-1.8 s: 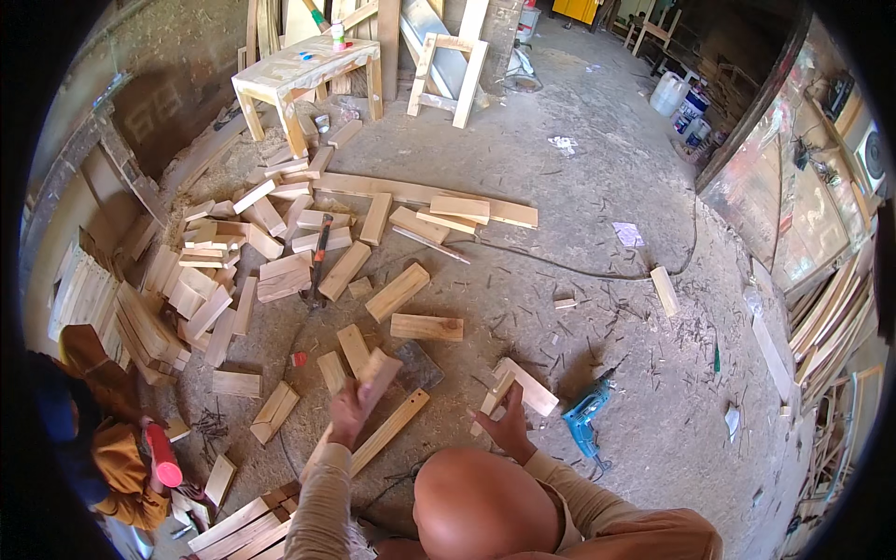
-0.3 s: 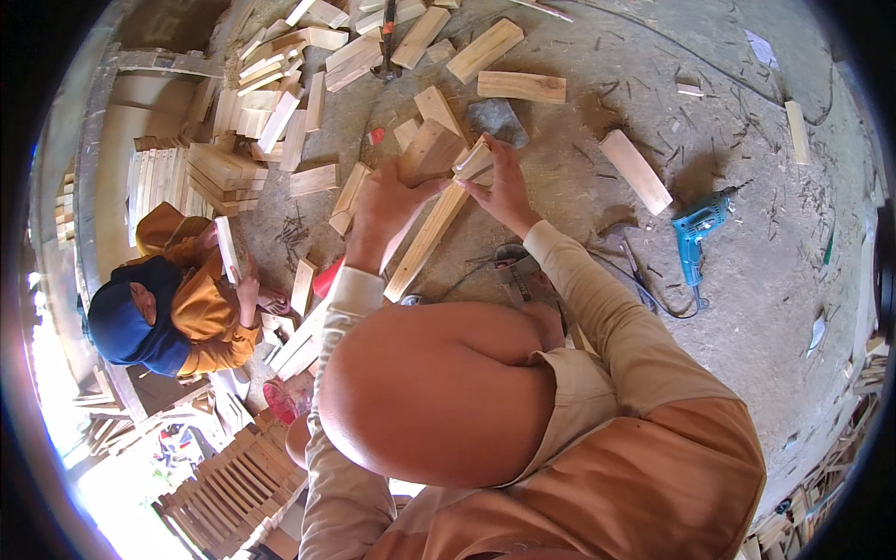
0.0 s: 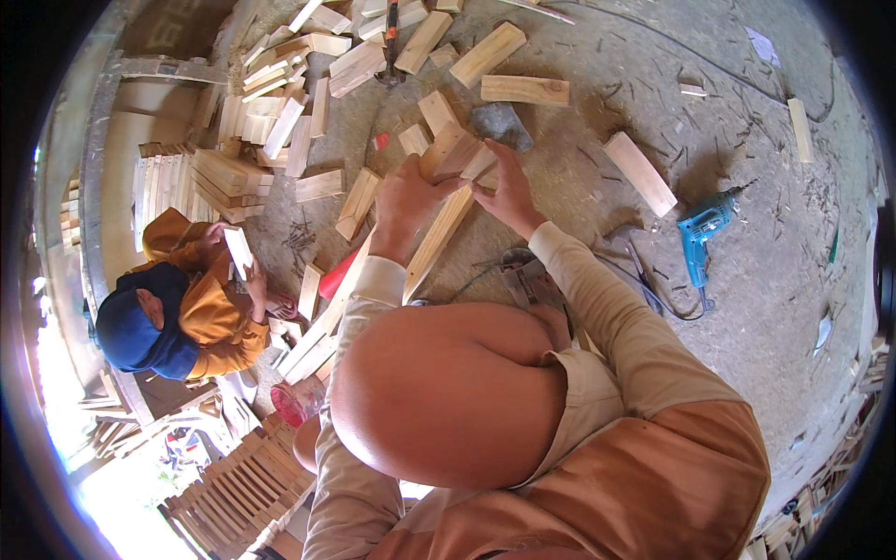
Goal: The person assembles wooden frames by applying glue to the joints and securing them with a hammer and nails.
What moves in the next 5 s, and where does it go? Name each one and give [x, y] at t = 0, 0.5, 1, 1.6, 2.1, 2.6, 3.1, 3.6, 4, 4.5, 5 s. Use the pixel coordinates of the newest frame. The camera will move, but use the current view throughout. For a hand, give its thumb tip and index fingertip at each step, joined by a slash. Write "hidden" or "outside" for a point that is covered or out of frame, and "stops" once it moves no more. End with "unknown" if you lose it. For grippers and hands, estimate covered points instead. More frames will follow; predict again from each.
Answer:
long wooden plank: [442, 154] [448, 152] [452, 154] [452, 159] [388, 241] [410, 227] [437, 213] [445, 238] [447, 230] [416, 218] [384, 225]
short pale wooden block: [479, 162] [481, 164] [482, 164] [483, 168] [498, 163] [479, 111] hidden hidden hidden hidden [493, 165]
bunch of nails: [298, 239] [298, 239] [298, 239] [298, 239] [298, 239] [298, 239] [298, 239] [310, 238] [294, 231] [236, 175] hidden
left hand: [459, 184]/[426, 170] [466, 177]/[430, 170] [469, 176]/[431, 175] [467, 177]/[432, 176] [477, 179]/[445, 170] [486, 167]/[470, 156] [503, 141]/[504, 140] [524, 143]/[527, 141] [531, 145]/[532, 141] [480, 157]/[475, 152] [481, 170]/[455, 156]
right hand: [472, 183]/[488, 141] [474, 181]/[488, 139] [471, 179]/[489, 139] [469, 182]/[487, 142] [485, 178]/[509, 128] [393, 124]/[374, 104] [312, 230]/[313, 217] [318, 233]/[313, 229] [300, 226]/[299, 222] [257, 173]/[261, 161] [599, 221]/[603, 220]

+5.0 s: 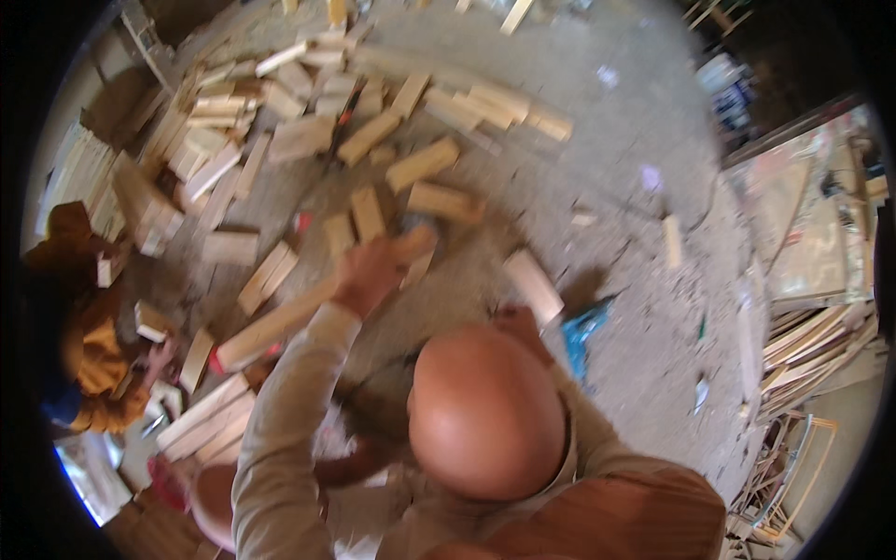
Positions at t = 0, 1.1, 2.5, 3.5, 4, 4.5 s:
left hand: [407, 269]/[383, 252] [404, 278]/[371, 261] [405, 273]/[373, 258] [403, 271]/[373, 256] [402, 272]/[365, 255] [403, 270]/[365, 254]
right hand: [494, 323]/[496, 322] [474, 311]/[475, 310] [427, 236]/[420, 214] [433, 244]/[443, 224] [390, 274]/[422, 238] [394, 269]/[423, 238]

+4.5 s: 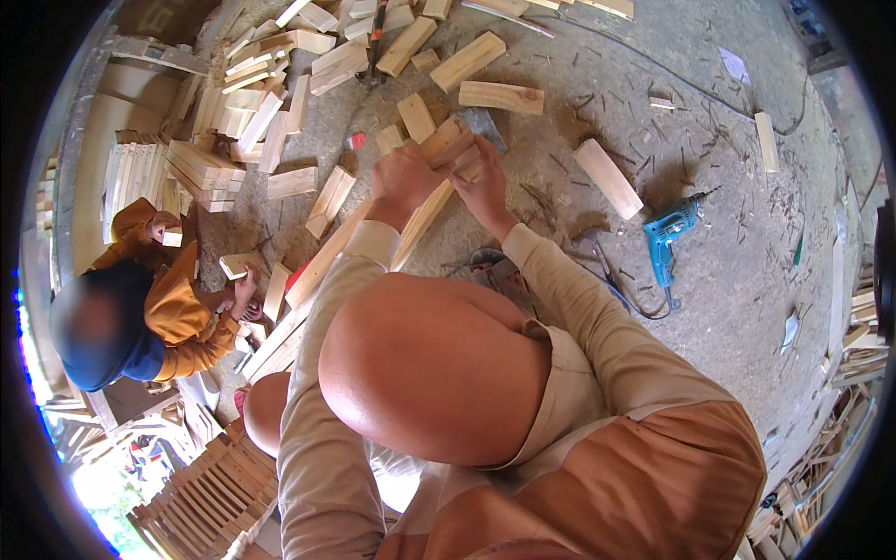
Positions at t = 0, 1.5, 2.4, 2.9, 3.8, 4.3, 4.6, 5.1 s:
long wooden plank: [347, 231] [361, 223] [360, 229] [362, 227] [367, 223] [364, 220] stops
black-handled claw hammer: [605, 266] [606, 270] [543, 101] [742, 116] [548, 156] [583, 188] [566, 168] [571, 209]
left hand: [453, 170]/[413, 159] [454, 170]/[424, 158] [453, 176]/[423, 164] [452, 175]/[423, 163] [457, 167]/[431, 155] [460, 170]/[432, 157] [455, 171]/[426, 158] [457, 178]/[423, 161]
right hand: [450, 171]/[475, 134] [599, 269]/[609, 259] [543, 149]/[563, 138] [807, 62]/[718, 98] [565, 190]/[580, 175] [560, 200]/[574, 184] [570, 214]/[585, 204] [568, 229]/[575, 243]

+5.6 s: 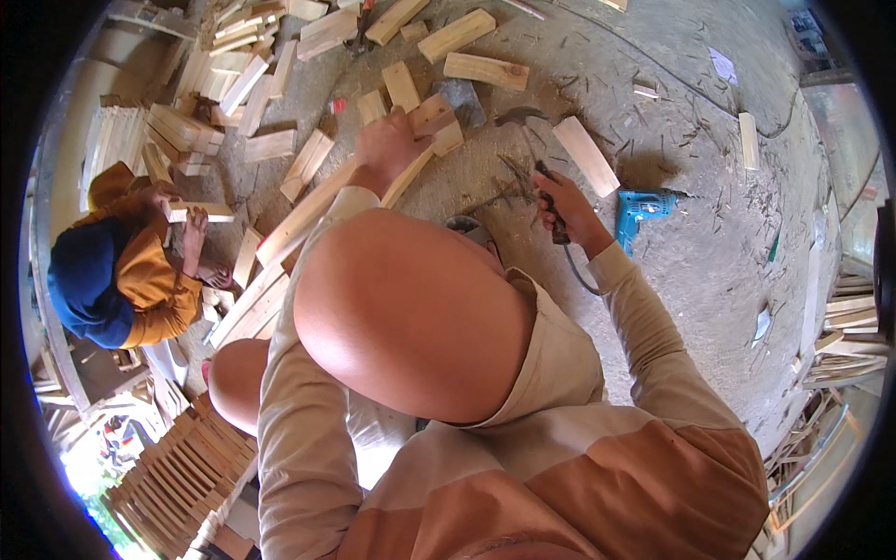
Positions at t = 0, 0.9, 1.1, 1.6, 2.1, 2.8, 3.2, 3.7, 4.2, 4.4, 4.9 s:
black-handled claw hammer: [542, 171] [488, 118] [496, 117] [545, 151] [551, 161] [551, 161] [551, 161] [551, 161] [551, 161] [551, 161] [559, 163]
right hand: [539, 175]/[538, 187] [500, 128]/[507, 138] [503, 130]/[510, 141] [538, 178]/[547, 164] [492, 152]/[486, 141] [430, 87]/[425, 77] [426, 92]/[424, 83] [406, 109]/[413, 100] [421, 115]/[431, 112] [424, 127]/[432, 124] [558, 189]/[565, 187]

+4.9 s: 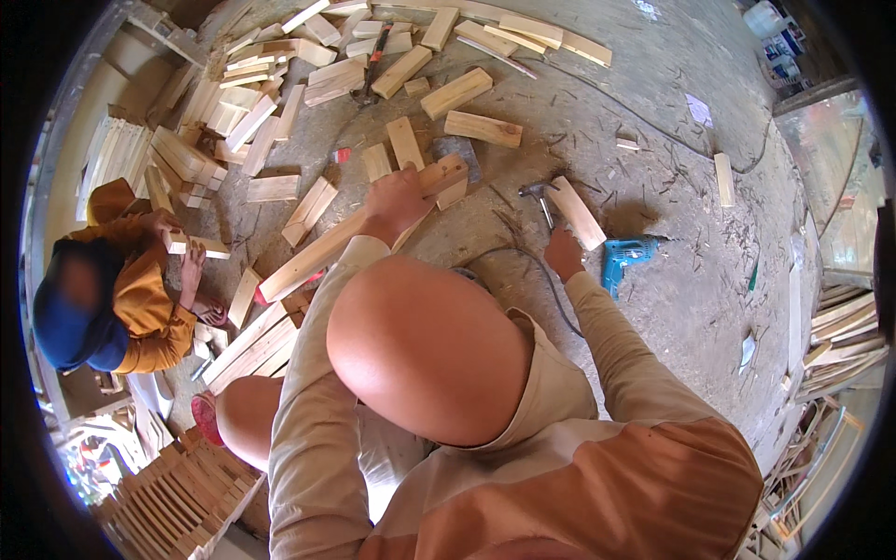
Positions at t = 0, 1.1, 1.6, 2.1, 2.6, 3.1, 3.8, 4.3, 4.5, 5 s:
long wooden plank: [344, 232] [344, 237] [348, 240] [389, 182] [352, 205] [339, 181] [409, 157] [463, 142] [452, 142] [436, 149]
short pale wooden block: [452, 192] [446, 197] [449, 190] [454, 188] [490, 144] [477, 77] [508, 108] [596, 111] [582, 109] hidden
black-handled claw hammer: [549, 217] [594, 128] [537, 215] hidden hidden hidden hidden [559, 330] stops
left hand: [433, 200]/[409, 181] [432, 201]/[410, 182] [433, 193]/[412, 176] [411, 195]/[392, 169] [406, 163]/[401, 135] [391, 101]/[361, 64] [319, 61]/[341, 70] [380, 249]/[371, 215] [389, 254]/[379, 236] [417, 229]/[408, 224]
right hand: [548, 241]/[555, 239] [568, 144]/[575, 130] [531, 246]/[544, 245] [560, 331]/[568, 328] [529, 198]/[579, 117] [534, 129]/[538, 32] [548, 142]/[555, 78] [588, 145]/[618, 107] [579, 143]/[602, 106] [563, 84]/[578, 43]

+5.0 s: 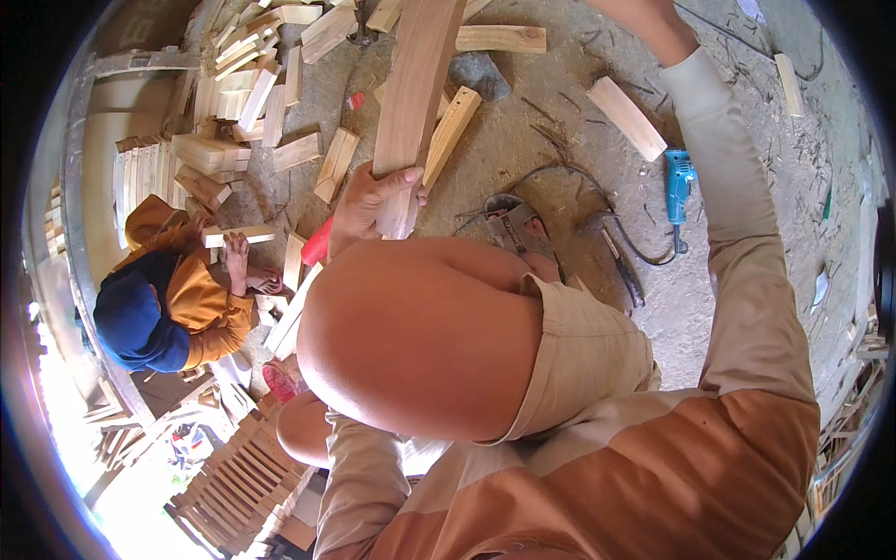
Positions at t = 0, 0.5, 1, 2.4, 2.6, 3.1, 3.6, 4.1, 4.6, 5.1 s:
long wooden plank: [417, 77] [306, 65] [345, 65] [369, 75] [367, 77] [370, 77] [376, 73] [401, 76] [444, 69] [487, 75]
short pale wooden block: hidden hidden hidden hidden hidden hidden hidden hidden [551, 18] [551, 41]
short pinkish wooden block: [626, 118] [612, 103] [560, 104] [471, 153] [472, 156] [472, 153] [470, 150] [474, 175] [465, 168] [460, 156]
left hand: [422, 171]/[418, 165] [350, 164]/[352, 142] [383, 154]/[378, 135] [397, 165]/[387, 141] [397, 167]/[387, 143] [399, 164]/[391, 142] [405, 166]/[392, 139] [418, 174]/[409, 147] [426, 167]/[396, 155] [437, 163]/[411, 152]
right hand: outside [618, 127]/[638, 97] [586, 129]/[586, 87] [483, 172]/[463, 128] [481, 173]/[462, 128] [477, 174]/[463, 126] [459, 177]/[459, 125] [419, 165]/[427, 144] [430, 159]/[425, 138] [444, 156]/[439, 123]

